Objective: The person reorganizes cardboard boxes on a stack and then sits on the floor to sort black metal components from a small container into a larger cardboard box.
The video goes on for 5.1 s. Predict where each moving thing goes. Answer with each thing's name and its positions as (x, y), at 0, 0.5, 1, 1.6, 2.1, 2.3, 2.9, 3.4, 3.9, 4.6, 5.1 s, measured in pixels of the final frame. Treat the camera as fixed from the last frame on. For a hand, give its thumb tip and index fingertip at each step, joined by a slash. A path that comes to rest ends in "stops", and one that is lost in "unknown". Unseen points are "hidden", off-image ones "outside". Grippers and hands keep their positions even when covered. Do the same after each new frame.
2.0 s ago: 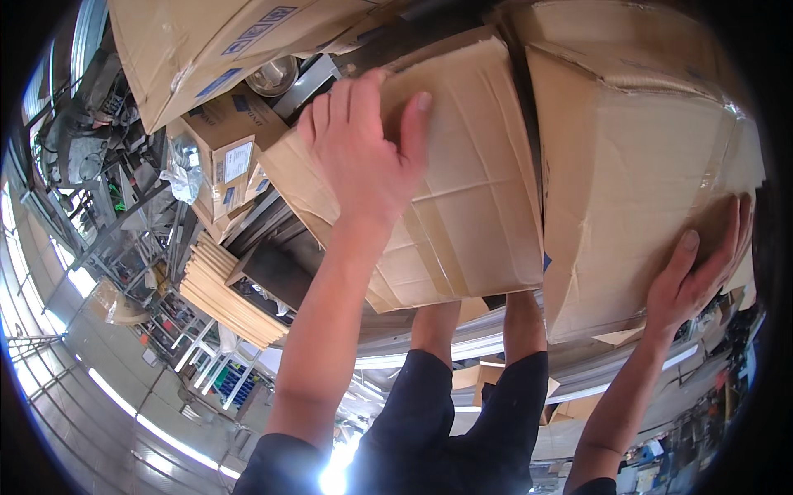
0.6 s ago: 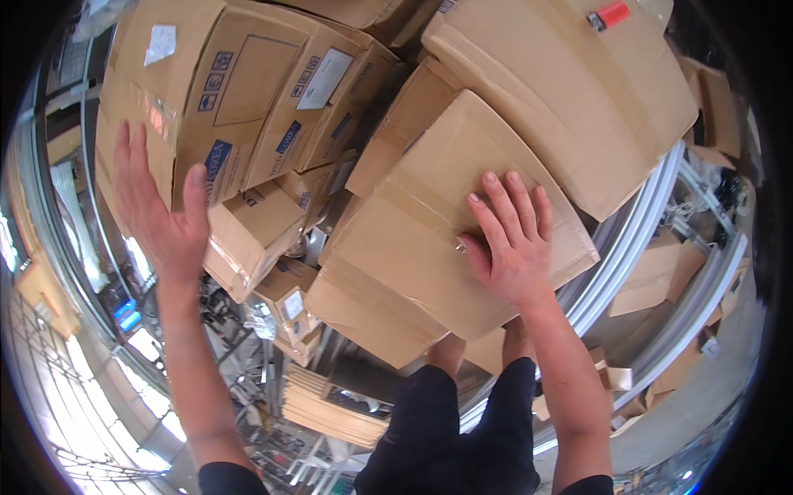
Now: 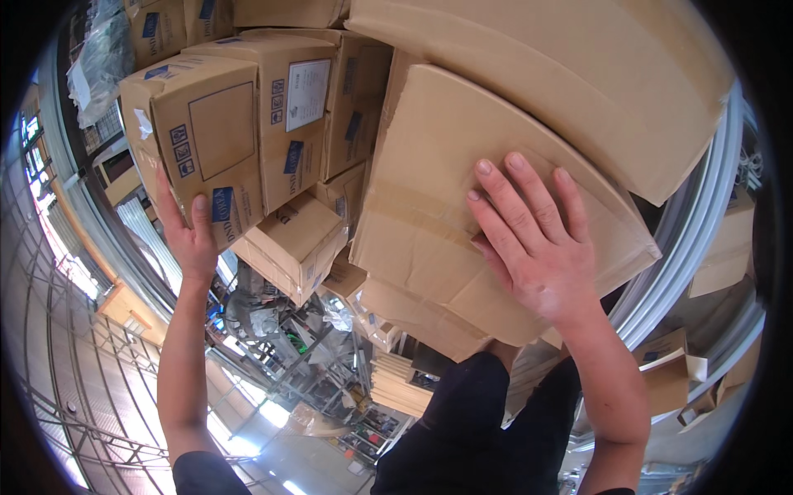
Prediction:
small taped DND Korea cardboard box: (291, 247) (291, 247) (291, 247) (297, 211) (278, 206) (276, 212) (306, 172) (337, 171) (326, 244) (304, 247) (303, 246)
DND Korea cardboard box with torn white note: (196, 146) (196, 146) (196, 146) (196, 146) (196, 146) (196, 146) (196, 146) (196, 149) (167, 149) (143, 140) (153, 122)
left hand: (200, 195)/(165, 166) (208, 182)/(175, 155) (283, 275)/(273, 283) (285, 259)/(289, 268) (287, 256)/(291, 265) (285, 257)/(291, 264) (292, 234)/(272, 212) (227, 149)/(231, 140) (326, 255)/(306, 228) (293, 275)/(274, 261) unknown
right hand: (492, 239)/(481, 197) (356, 201)/(351, 164) (354, 164)/(374, 148) (378, 142)/(405, 132) (331, 243)/(345, 230) (175, 219)/(152, 208) (169, 136)/(149, 140) (176, 146)/(156, 153) (177, 175)/(159, 169) (161, 180)/(152, 162) (166, 187)/(159, 168)

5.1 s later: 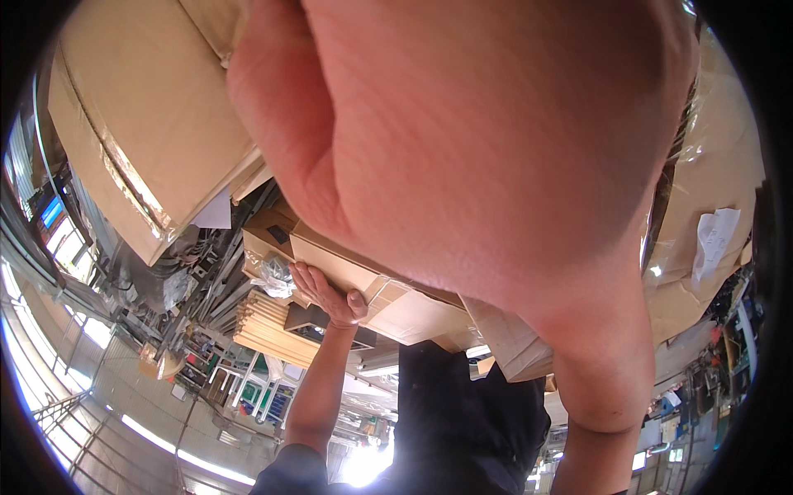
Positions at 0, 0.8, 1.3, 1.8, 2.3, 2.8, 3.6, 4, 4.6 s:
small taped DND Korea cardboard box: (395, 260) (387, 254) (394, 269) (395, 284) (384, 234) (385, 239) (361, 238) (353, 245) (362, 240)
DND Korea cardboard box with torn white note: (700, 204) (681, 212) (659, 202) (638, 193) (618, 186) (614, 175) (601, 304) (589, 319) (608, 305)
right hand: (379, 118)/outside (345, 39)/outside unknown

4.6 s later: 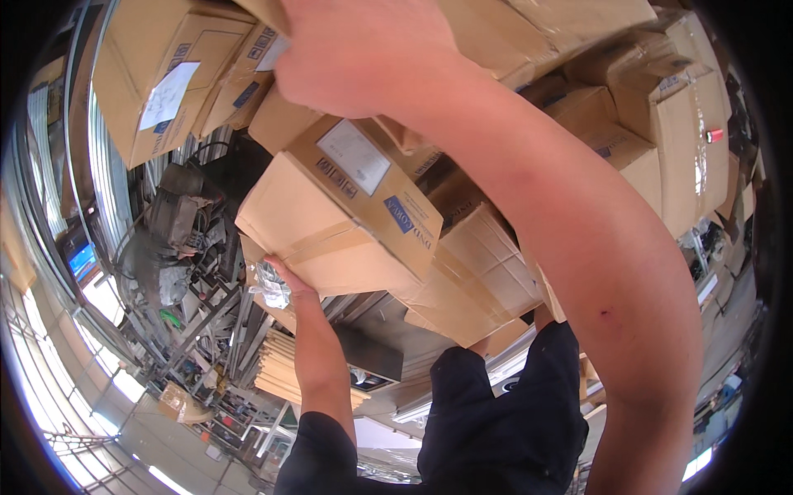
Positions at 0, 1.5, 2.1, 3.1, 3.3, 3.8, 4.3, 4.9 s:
small taped DND Korea cardboard box: (341, 217) (452, 275) (457, 291) stops
DND Korea cardboard box with torn white note: (520, 43) outside outside outside outside (470, 3) outside outside
taped DND Korea cardboard box with shipping label: (283, 121) (283, 121) (305, 138) (301, 161) (295, 157) (290, 154) (290, 157) (350, 146)
left hand: (262, 259)/(280, 238) (379, 274)/(365, 260) (284, 127)/(264, 124) (321, 163)/(288, 166) (320, 164)/(294, 168) (313, 168)/(290, 171) (314, 168)/(291, 172) (305, 185)/(318, 173)
right hand: (306, 30)/outside (363, 14)/outside (357, 35)/outside (361, 28)/outside (470, 22)/outside (512, 53)/outside (556, 78)/(549, 10) (343, 36)/outside

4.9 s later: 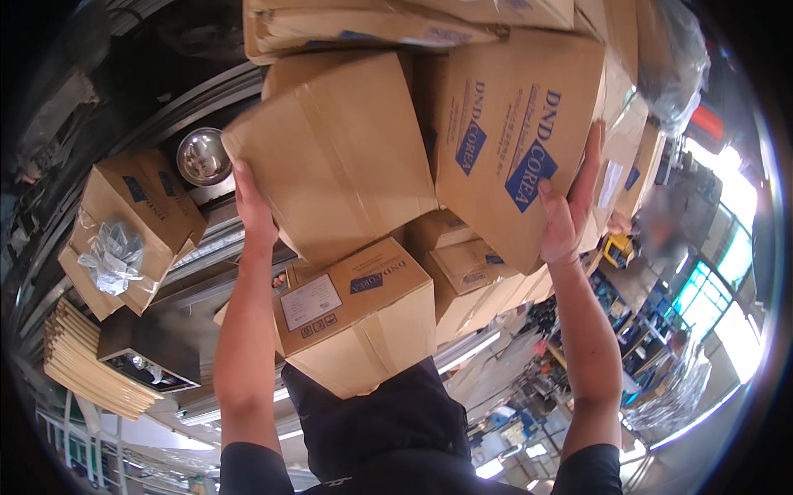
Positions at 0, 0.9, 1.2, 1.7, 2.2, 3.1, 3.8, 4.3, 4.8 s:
DND Korea cardboard box with torn white note: (564, 148) (599, 172) (574, 153) (511, 180) (404, 151) (439, 182) (416, 176) (385, 168) (486, 235)
taped DND Korea cardboard box with shipping label: (335, 155) (444, 171) (444, 171) hidden hidden hidden hidden hidden hidden
left hand: (242, 158)/(247, 144) (564, 212)/(516, 144) (551, 191)/(504, 143) (488, 134)/(430, 111) (279, 237)/(265, 222) (470, 153)/(426, 104) (456, 156)/(433, 104) (444, 132)/(405, 81) (520, 201)/(550, 165)
right hand: (547, 186)/(590, 126) (529, 165)/(573, 115) (626, 208)/(624, 191) (492, 322)/(508, 267) (482, 248)/(537, 188) (554, 256)/(565, 254) (532, 260)/(548, 269) (532, 256)/(548, 267) unknown

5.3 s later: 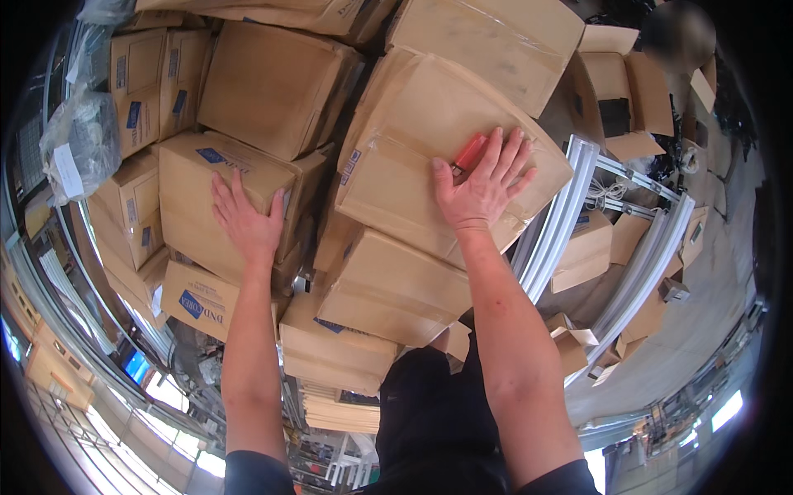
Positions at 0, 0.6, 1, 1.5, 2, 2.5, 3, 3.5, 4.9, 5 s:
dented DND Korea cardboard box with clear tape: (446, 158) (445, 165) (463, 172) (467, 175) (467, 179) (460, 179) (470, 188) stops
left hand: (276, 190)/(237, 169) (342, 142)/(351, 138) (360, 157)/(359, 151) (363, 161)/(362, 155) (358, 165)/(356, 159) (372, 154)/(366, 149) (387, 221)/(367, 197) (434, 286)/(413, 263) (419, 289)/(401, 269) (389, 283)/(369, 266)
right hand: (436, 162)/(502, 130) (405, 14)/(403, 21) (396, 66)/(392, 59) (392, 73)/(398, 69) (388, 72)/(391, 66) (533, 86)/(510, 49) (545, 113)/(556, 89) (556, 100)/(568, 80) (553, 99)/(566, 79) (546, 107)/(559, 88)

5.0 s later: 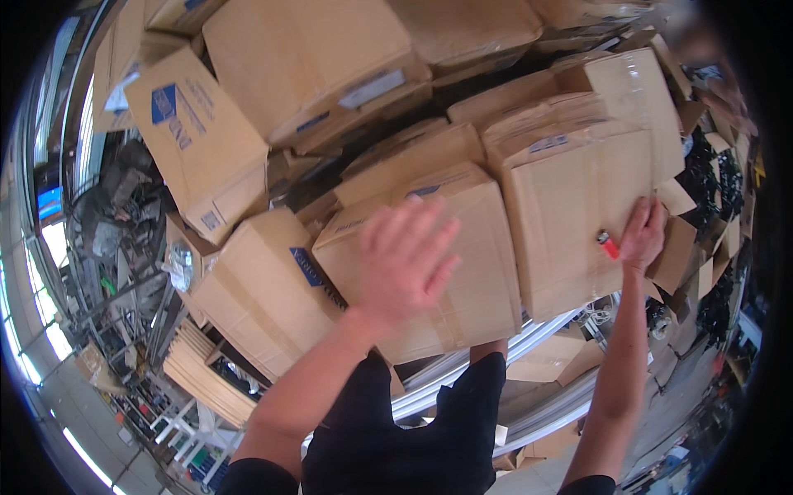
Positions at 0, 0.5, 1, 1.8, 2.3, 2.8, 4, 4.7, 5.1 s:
dented DND Korea cardboard box with clear tape: (580, 217) (580, 217) (601, 201) (522, 221) (520, 203) (539, 211) (583, 193) stops
left hand: (451, 257)/(451, 219) (392, 14)/outside (370, 31)/outside (332, 24)/outside (326, 23)/outside (331, 25)/outside (352, 341)/(331, 346) (546, 420)/(523, 422) (647, 443)/(630, 439)
right hand: (646, 201)/(655, 195) (632, 207)/(643, 197) (623, 204)/(628, 203) (552, 272)/(532, 254) (535, 273)/(515, 258) (518, 275)/(503, 267) (603, 432)/(602, 421) (563, 440)/(556, 434) (543, 466)/(535, 467)

